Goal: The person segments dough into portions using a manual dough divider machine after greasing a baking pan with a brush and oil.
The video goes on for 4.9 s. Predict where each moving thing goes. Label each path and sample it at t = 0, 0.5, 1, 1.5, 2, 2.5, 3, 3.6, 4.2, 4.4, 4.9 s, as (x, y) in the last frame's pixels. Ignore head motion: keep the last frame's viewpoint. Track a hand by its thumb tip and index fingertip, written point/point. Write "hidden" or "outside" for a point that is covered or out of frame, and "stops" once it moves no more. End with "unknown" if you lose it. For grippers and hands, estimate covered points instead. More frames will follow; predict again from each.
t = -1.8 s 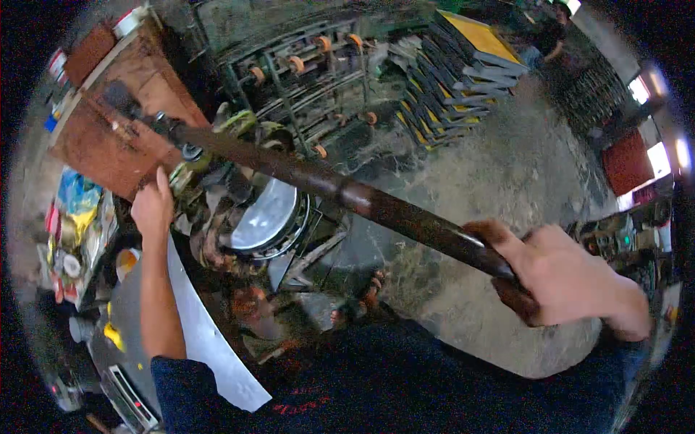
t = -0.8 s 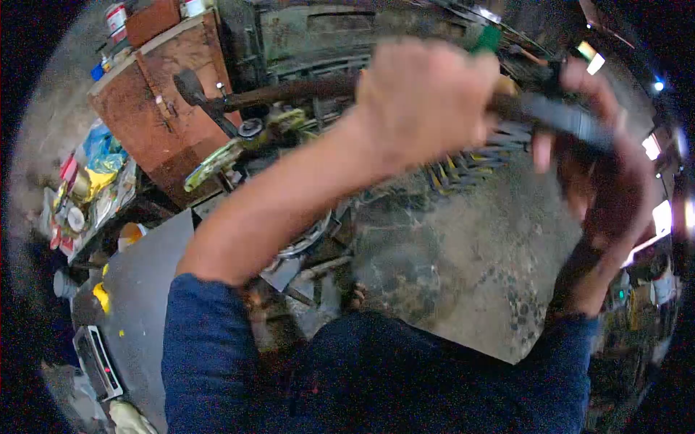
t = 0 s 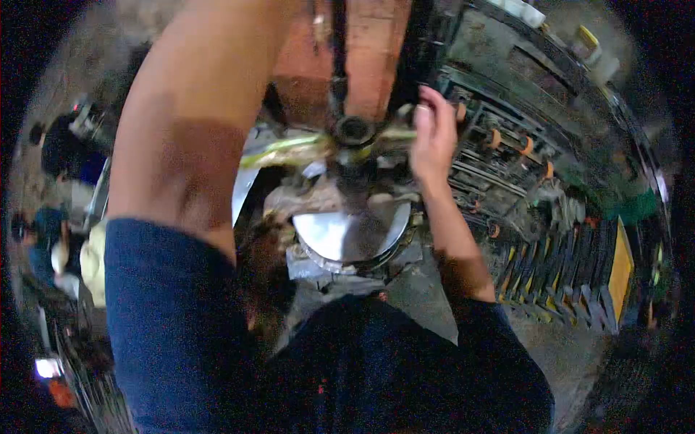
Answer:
round metal pan with handle: (350, 260) (361, 258) (364, 310) (351, 404) outside outside outside outside (605, 255) (636, 212) hidden
round batch of dough: hidden hidden (365, 300) (346, 376) outside outside outside outside outside outside outside
long metal dough divider lever: (332, 137) (299, 102) hidden hidden hidden hidden hidden hidden hidden hidden hidden

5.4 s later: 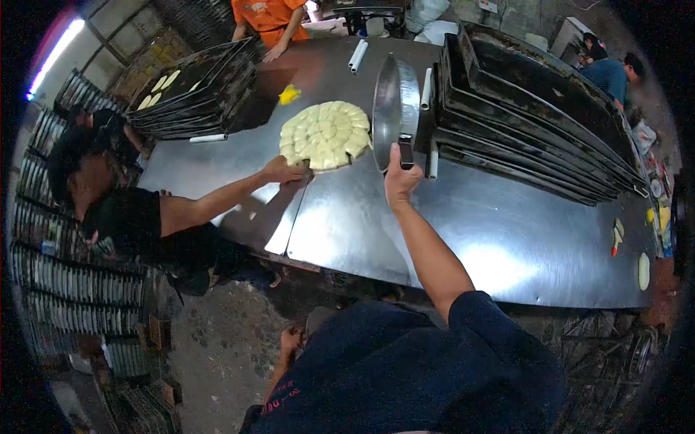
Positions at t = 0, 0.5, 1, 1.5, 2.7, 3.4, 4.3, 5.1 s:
round metal pan with handle: (395, 114) (430, 263) (488, 391) (581, 355) (597, 271) (597, 271) (590, 261) (590, 259)
pastry brush with orange-tipped handle: (617, 235) (617, 235) (617, 235) (617, 235) (629, 230) (608, 251) (631, 247) (631, 243)
left hand: (301, 331)/(304, 331) (290, 351)/(292, 352) (354, 327)/(355, 332) (553, 332)/(555, 325) (582, 271)/(582, 259) (589, 262)/(583, 261) (576, 258)/(566, 260) (616, 299)/(612, 299)
right hand: (392, 145)/(392, 158) (452, 332)/(450, 339) (488, 419)/(489, 421) (578, 398)/(577, 398) (629, 231)/(628, 225) (610, 261)/(610, 257) (633, 255)/(636, 247) (651, 266)/(645, 263)

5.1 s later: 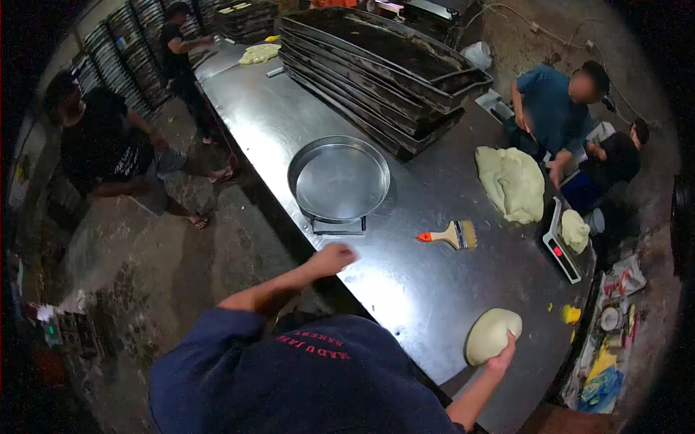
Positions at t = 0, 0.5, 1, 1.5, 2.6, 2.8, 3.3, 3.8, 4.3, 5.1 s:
round batch of dough: (492, 335) (443, 304) (421, 298) (427, 290) (384, 344) (344, 333) (364, 270) (392, 234) (391, 229) (389, 229)
left hand: (354, 259)/(351, 257) (436, 293)/(431, 266) (433, 290)/(444, 270) (441, 263)/(442, 248) (331, 282)/(340, 290) (278, 271)/(309, 295) (291, 202)/(323, 214) (312, 151)/(342, 177) (335, 167)/(373, 193) (331, 162)/(365, 185)
right hand: (511, 332)/(504, 324) (483, 288)/(503, 276) (444, 289)/(460, 277) (449, 271)/(469, 254) (398, 362)/(392, 344) (386, 342)/(380, 322) (407, 298)/(402, 282) (400, 240)/(392, 230) (405, 245)/(399, 235) (409, 256)/(406, 245)

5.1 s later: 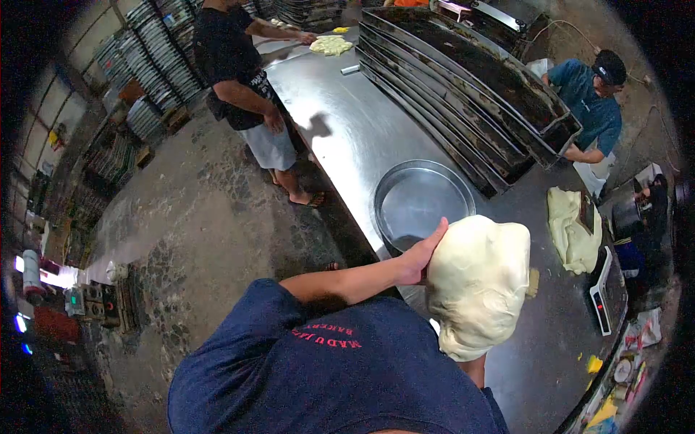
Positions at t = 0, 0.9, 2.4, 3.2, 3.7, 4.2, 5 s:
round metal pan with handle: (424, 206) (424, 206) (424, 206) (424, 206) (424, 206) (424, 206) (426, 230)
round batch of dough: (477, 285) (469, 280) (421, 217) (432, 230) (429, 234) stops
left hand: (444, 218)/(467, 242) (425, 216)/(450, 243) (406, 262)/(405, 238) (438, 213)/(441, 202) (432, 209)/(428, 208) (431, 199)/(430, 197) (426, 226)/(425, 205)
right hand: (488, 313)/(485, 299) (484, 305)/(482, 290) (422, 235)/(425, 211) (452, 218)/(467, 205) (437, 239)/(452, 219) (450, 235)/(460, 220) (467, 234)/(483, 223)

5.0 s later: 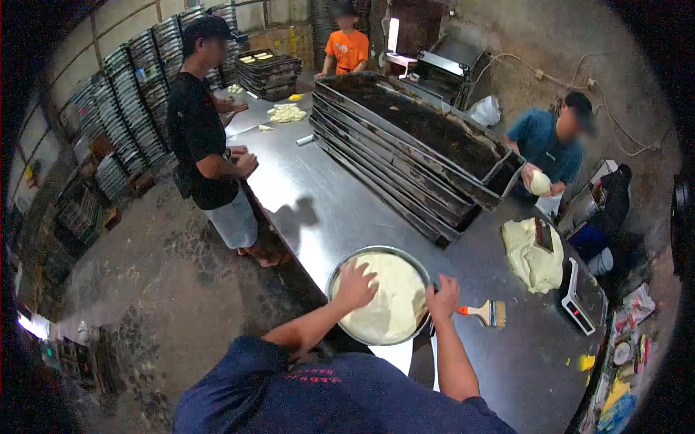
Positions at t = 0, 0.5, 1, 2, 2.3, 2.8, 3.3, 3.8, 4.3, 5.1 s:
round metal pan with handle: (380, 295) (379, 295) (363, 342) outside outside outside stops
round batch of dough: (381, 297) (378, 296) (363, 344) outside hidden hidden hidden hidden hidden hidden
left hand: (379, 292)/(376, 273) (316, 295)/(318, 295) (321, 320)/(329, 320) outside unknown
right hand: (420, 292)/(435, 278) (421, 305)/(448, 304) (386, 376)/(415, 383) outside outside unknown

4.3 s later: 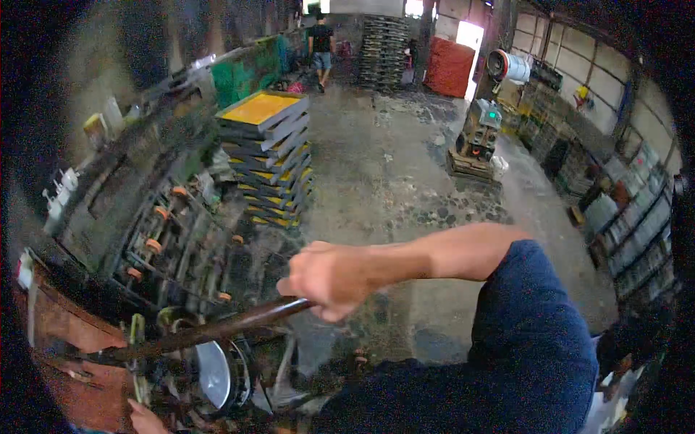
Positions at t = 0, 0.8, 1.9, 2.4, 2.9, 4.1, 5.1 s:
round metal pan with handle: (239, 375) (239, 375) (239, 375) (239, 375) (239, 375) (281, 373) (545, 417)
round batch of dough: hidden hidden hidden hidden hidden (281, 372) (535, 424)
long metal dough divider lever: (206, 332) (209, 353) (84, 352) (59, 323) hidden (56, 343) hidden
left hand: (133, 408)/(121, 398) (138, 411)/(127, 405) (116, 287)/(91, 280) unknown
right hand: (321, 303)/(304, 292) (342, 338)/(326, 329) (83, 178)/(91, 170) (94, 295)/(84, 293) unknown

